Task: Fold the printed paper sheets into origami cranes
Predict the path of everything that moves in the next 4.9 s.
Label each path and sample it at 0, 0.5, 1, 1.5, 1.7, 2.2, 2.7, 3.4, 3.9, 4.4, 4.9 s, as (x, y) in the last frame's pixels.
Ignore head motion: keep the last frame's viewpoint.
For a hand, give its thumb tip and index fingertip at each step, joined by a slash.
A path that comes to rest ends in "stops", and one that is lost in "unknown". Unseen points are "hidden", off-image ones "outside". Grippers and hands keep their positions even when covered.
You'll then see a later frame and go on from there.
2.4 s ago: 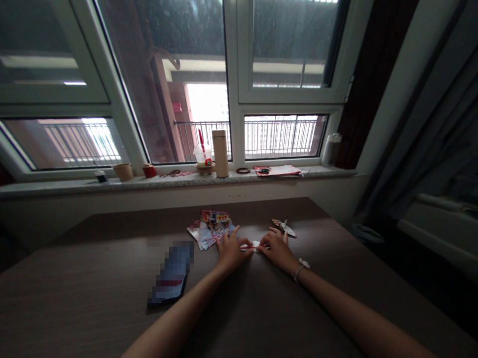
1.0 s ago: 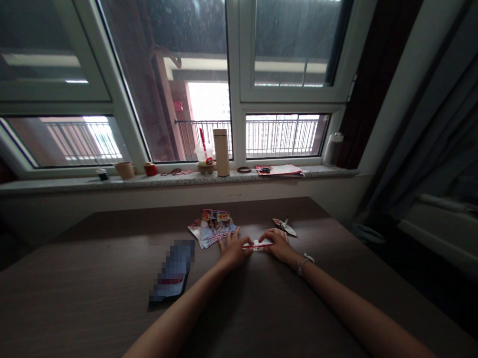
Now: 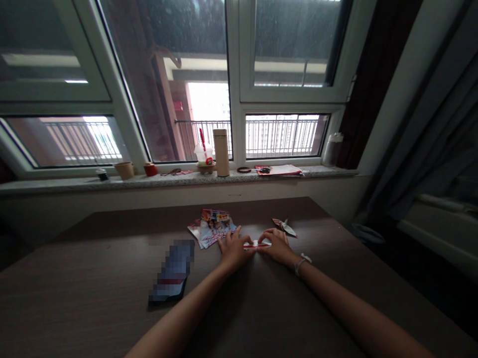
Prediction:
right hand: (257, 247)/(259, 243) (264, 249)/(259, 242) (270, 250)/(259, 242) (262, 250)/(263, 246) (260, 248)/(262, 249) (263, 248)/(256, 247) (261, 250)/(256, 248) (258, 248)/(257, 248) stops

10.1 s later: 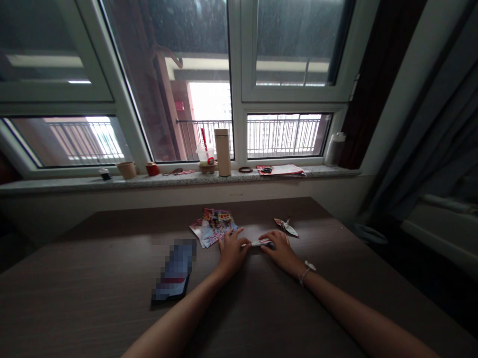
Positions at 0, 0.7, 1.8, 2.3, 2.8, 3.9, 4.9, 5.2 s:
left hand: (249, 245)/(251, 246) (248, 241)/(249, 243) (253, 240)/(253, 235) (256, 242)/(256, 237) (254, 241)/(255, 237) (255, 239)/(255, 237) (255, 241)/(256, 241) (254, 237)/(253, 237)
right hand: (262, 246)/(259, 240) (263, 243)/(264, 245) (259, 243)/(256, 240) (261, 236)/(259, 237) (260, 236)/(259, 238) (262, 236)/(262, 239) (261, 239)/(261, 240) (264, 235)/(264, 236)

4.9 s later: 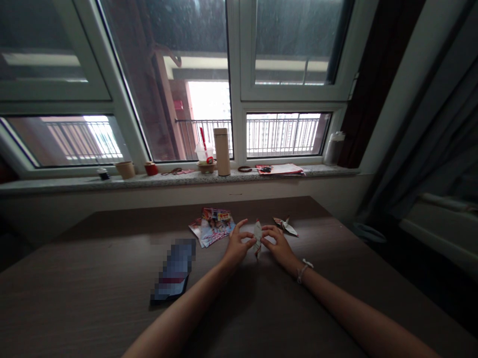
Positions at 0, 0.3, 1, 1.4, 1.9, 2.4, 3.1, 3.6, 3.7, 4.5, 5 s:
folded red and white printed paper: (258, 238) (256, 236) (262, 235) (259, 235) (258, 236) (259, 237) (258, 237) (257, 239) (257, 241) (257, 247) (258, 246)
left hand: (255, 240)/(255, 240) (253, 236)/(252, 237) (257, 238)/(256, 236) (260, 238)/(260, 238) (259, 239)/(259, 238) (259, 241)/(258, 239) (254, 238)/(254, 238) (254, 241)/(255, 237) (253, 243)/(256, 238) (255, 249)/(257, 248) (254, 252)/(257, 245)

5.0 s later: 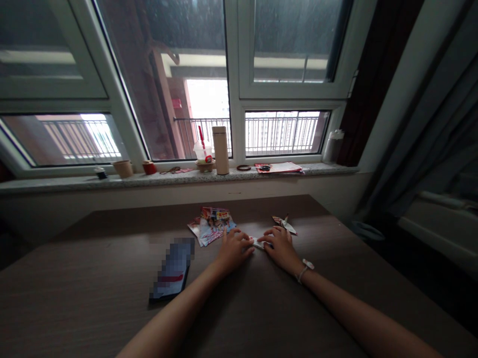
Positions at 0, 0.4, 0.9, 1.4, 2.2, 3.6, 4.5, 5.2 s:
left hand: (252, 250)/(256, 244) (256, 253)/(258, 248) (259, 257)/(263, 254) (258, 255)/(262, 249) (258, 254)/(262, 245) (254, 251)/(258, 240) (251, 237)/(248, 236) (250, 236)/(249, 237)

